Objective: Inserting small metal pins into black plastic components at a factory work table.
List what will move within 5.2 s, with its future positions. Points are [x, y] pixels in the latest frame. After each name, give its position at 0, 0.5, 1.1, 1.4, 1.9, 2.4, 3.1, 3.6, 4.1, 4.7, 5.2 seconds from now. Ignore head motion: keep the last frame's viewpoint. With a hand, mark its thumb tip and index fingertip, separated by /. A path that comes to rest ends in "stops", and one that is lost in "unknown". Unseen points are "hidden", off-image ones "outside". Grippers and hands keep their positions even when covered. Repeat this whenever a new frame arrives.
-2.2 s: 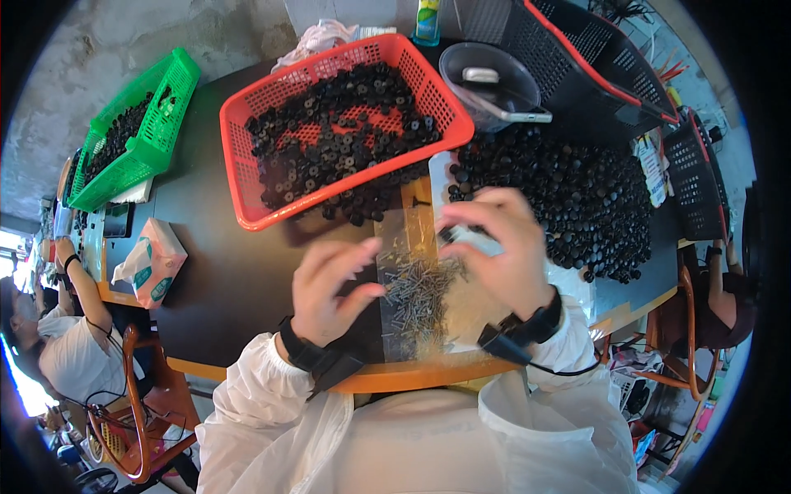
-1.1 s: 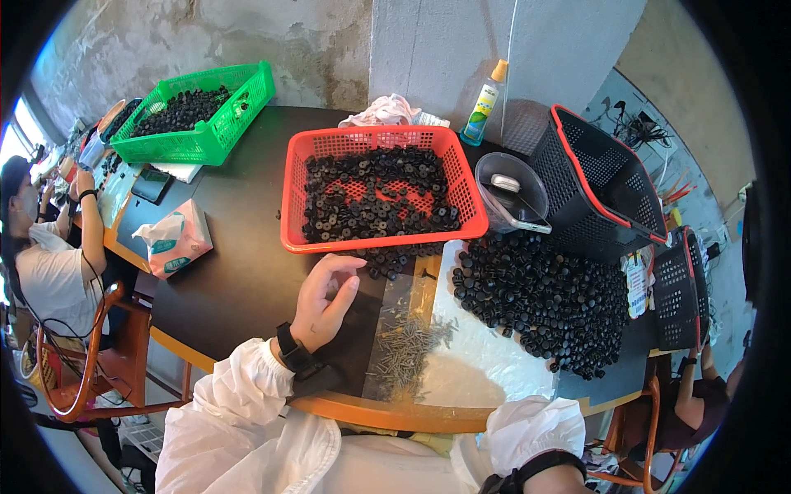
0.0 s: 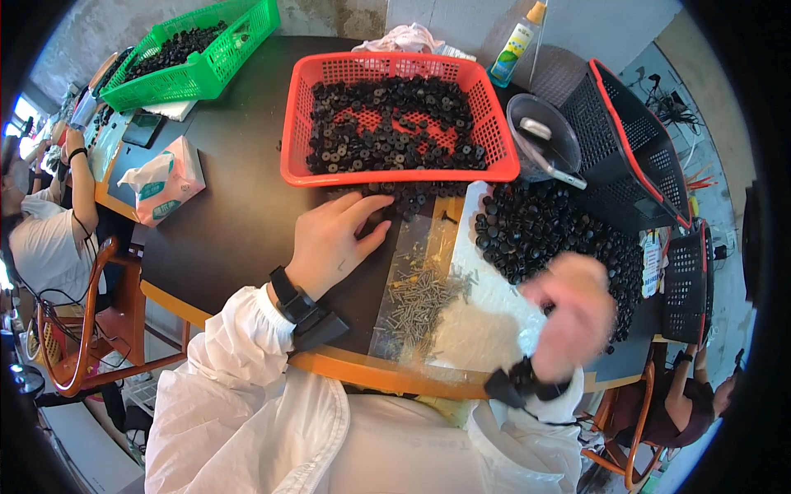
black plastic wheel: hidden [395, 222] [386, 226] [405, 235] [438, 250] [441, 263] [437, 259] [445, 291] [472, 267] [453, 278] [451, 273]
black plastic wheel: hidden hidden hidden hidden hidden hidden hidden hidden hidden [411, 247] [421, 271]
small metal pin: hidden hidden hidden hidden [447, 263] [452, 267] hidden hidden [463, 265] [442, 279] [442, 268]
left hand: [380, 222]/[387, 200] [389, 232]/[391, 213] [384, 242]/[390, 222] [392, 236]/[399, 221] [427, 255]/[430, 243] [434, 266]/[435, 255] [430, 258]/[432, 253] [437, 281]/[448, 287] [415, 244]/[427, 246] [411, 264]/[408, 235] [420, 292]/[415, 254]
right hand: [558, 324]/[547, 297] [476, 268]/[464, 248] [460, 264]/[457, 252] [450, 269]/[450, 260] [451, 272]/[461, 259] [453, 275]/[465, 267] [453, 285]/[455, 280] [438, 301]/[452, 277] [467, 275]/[475, 251] [449, 287]/[457, 265] [444, 282]/[457, 261]

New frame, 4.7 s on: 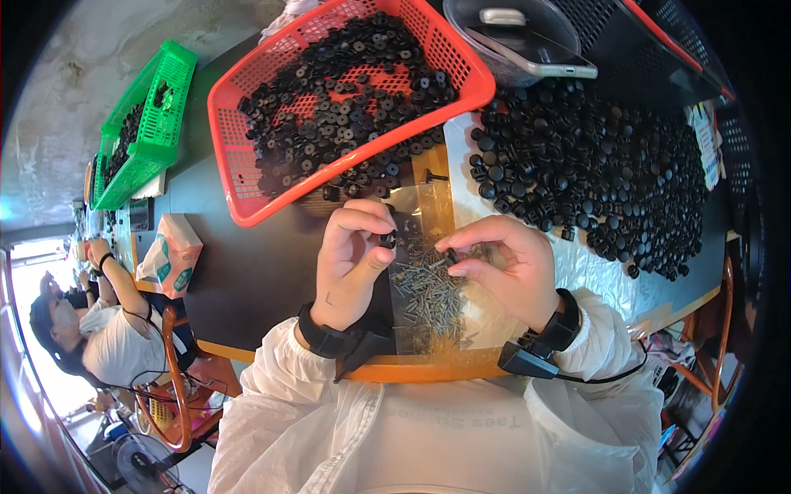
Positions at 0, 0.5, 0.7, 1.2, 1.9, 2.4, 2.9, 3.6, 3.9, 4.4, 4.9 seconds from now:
black plastic wheel: [452, 256] [447, 252] [445, 256] [439, 261] [442, 271] [443, 265] [446, 264] [448, 283] stops
black plastic wheel: [388, 240] [414, 259] [413, 257] [423, 262] [429, 262] [427, 259] [430, 257] [438, 280] stops
left hand: [391, 261]/[382, 224] [419, 283]/[402, 241] [421, 281]/[401, 242] [426, 283]/[412, 247] [430, 282]/[421, 246] [429, 278]/[420, 243] [431, 275]/[424, 241] [433, 291]/[428, 262] [428, 287]/[433, 268] [430, 288]/[433, 267] [427, 285]/[435, 273]
right hand: [452, 267]/[452, 239] [444, 264]/[449, 236] [443, 270]/[446, 242] [438, 275]/[443, 248] [443, 281]/[444, 262] [445, 276]/[441, 255] [451, 273]/[447, 252] [448, 292]/[428, 258] [449, 287]/[426, 265] stops

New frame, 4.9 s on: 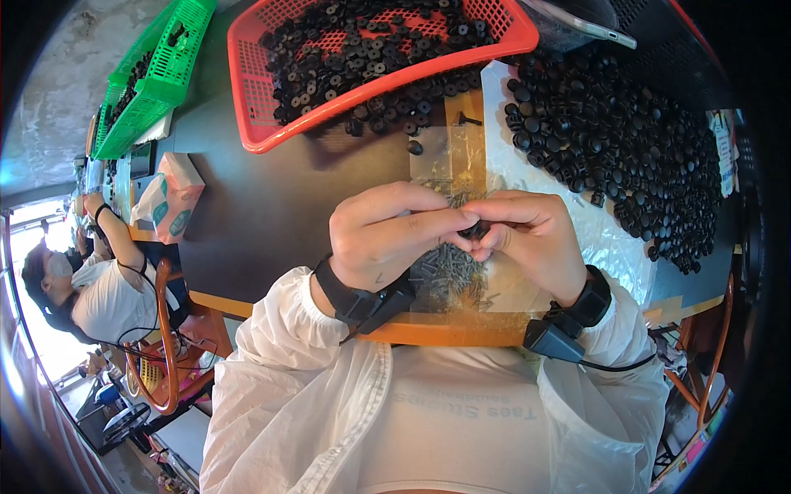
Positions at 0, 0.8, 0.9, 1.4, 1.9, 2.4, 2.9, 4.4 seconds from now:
black plastic wheel: [480, 231] [477, 234] [477, 228] [484, 232] [480, 258] [488, 259] [485, 251] [508, 280]
black plastic wheel: [470, 230] [470, 232] [469, 227] [471, 228] [469, 253] [476, 257] [475, 251] [499, 276]
left hand: [454, 233]/[469, 215] [447, 234]/[460, 218] [445, 233]/[458, 217] [461, 230]/[469, 209] [468, 275]/[478, 232] [466, 274]/[484, 239] [463, 265]/[482, 234] [446, 292]/[457, 245]
right hand: [480, 234]/[457, 211] [483, 233]/[458, 213] [481, 230]/[456, 211] [481, 231]/[459, 209] [483, 266]/[447, 234] [490, 264]/[462, 234] [486, 257]/[456, 232] [486, 296]/[515, 279]

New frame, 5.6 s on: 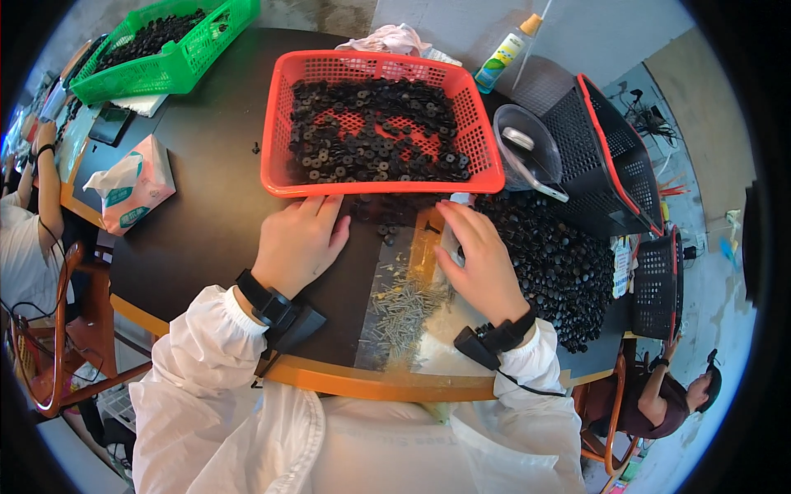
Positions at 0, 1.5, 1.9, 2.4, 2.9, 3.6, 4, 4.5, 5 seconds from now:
black plastic wheel: hidden [383, 247] [375, 237] [383, 270] [383, 281] [406, 274] [404, 271] stops
left hand: [340, 220]/[339, 196] [384, 254]/[390, 238] [373, 235]/[382, 229] [379, 278]/[388, 259] [381, 290]/[383, 269] [375, 265]/[379, 243] [347, 227]/[352, 203] [374, 268]/[382, 238] [377, 271]/[389, 245]
right hand: [442, 250]/[444, 211] [397, 275]/[396, 255] [398, 275]/[396, 263] [397, 279]/[403, 257] [393, 290]/[401, 279] [400, 290]/[402, 262] [404, 284]/[411, 263] [397, 283]/[405, 264] [396, 281]/[405, 264]

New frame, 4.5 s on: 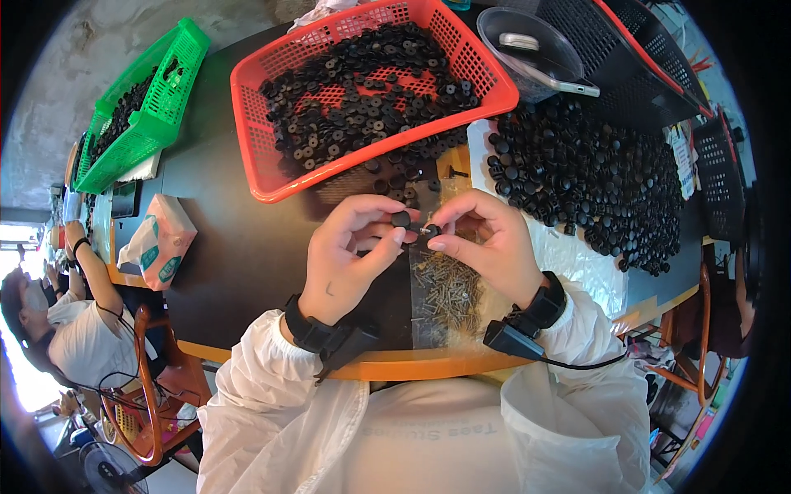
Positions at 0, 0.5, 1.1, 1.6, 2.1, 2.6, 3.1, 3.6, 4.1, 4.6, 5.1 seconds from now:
black plastic wheel: [433, 231] [428, 233] [425, 237] [430, 241] [429, 250] [429, 251] [424, 255] [435, 264] hidden hidden hidden
black plastic wheel: [400, 220] [411, 230] [413, 234] [420, 240] [419, 246] [419, 248] [417, 249] [429, 265] hidden hidden hidden
left hand: [401, 239]/[400, 204] [405, 242]/[410, 209] [410, 251]/[414, 213] [413, 261]/[419, 218] [409, 259]/[412, 227] [414, 261]/[413, 230] [411, 257]/[414, 231] [419, 266]/[420, 259] [405, 253]/[401, 215] [414, 264]/[418, 246] [415, 255]/[418, 246]
right hand: [430, 248]/[435, 224] [428, 246]/[434, 225] [426, 253]/[432, 227] [431, 251]/[435, 227] [426, 259]/[437, 238] [424, 265]/[433, 235] [427, 258]/[417, 226] [433, 283]/[420, 258] [504, 194]/[503, 161] [476, 185]/[469, 162] [459, 198]/[448, 178]

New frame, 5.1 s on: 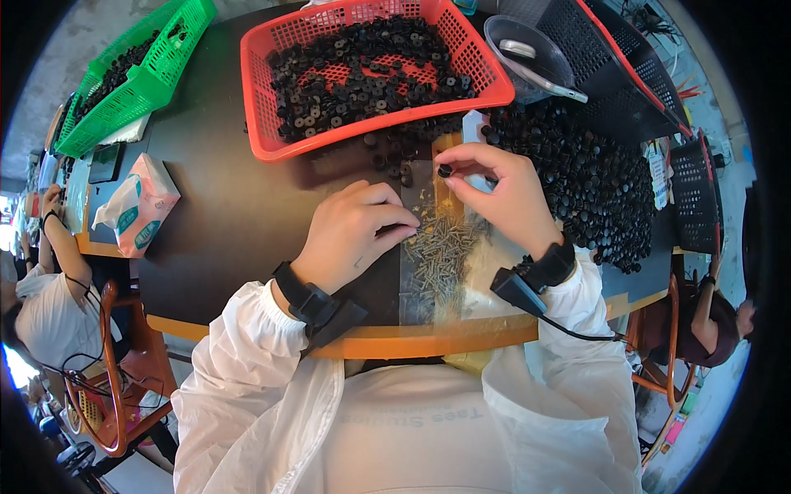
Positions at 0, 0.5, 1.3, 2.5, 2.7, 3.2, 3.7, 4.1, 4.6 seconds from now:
black plastic wheel: [444, 170] [448, 181] [456, 199] [440, 212] [437, 211] [439, 214] [436, 219] [434, 223] [449, 196]
small metal pin: hidden [418, 209] [428, 217] [429, 218] [426, 217] [429, 219] [426, 223] [432, 211] [439, 196]
left hand: [405, 233]/[409, 224] [405, 213]/[408, 202] [411, 227]/[415, 213] [414, 226]/[418, 216] [411, 226]/[415, 214] [409, 228]/[413, 217] [411, 230]/[412, 219] [413, 232]/[419, 220] [376, 185]/[374, 156]
right hand: [453, 181]/[444, 161] [461, 195]/[441, 178] [457, 197]/[440, 189] [446, 221]/[440, 199] [447, 217]/[438, 197] [444, 227]/[440, 201] [444, 226]/[435, 206] [435, 235]/[432, 210] [454, 206]/[451, 183]

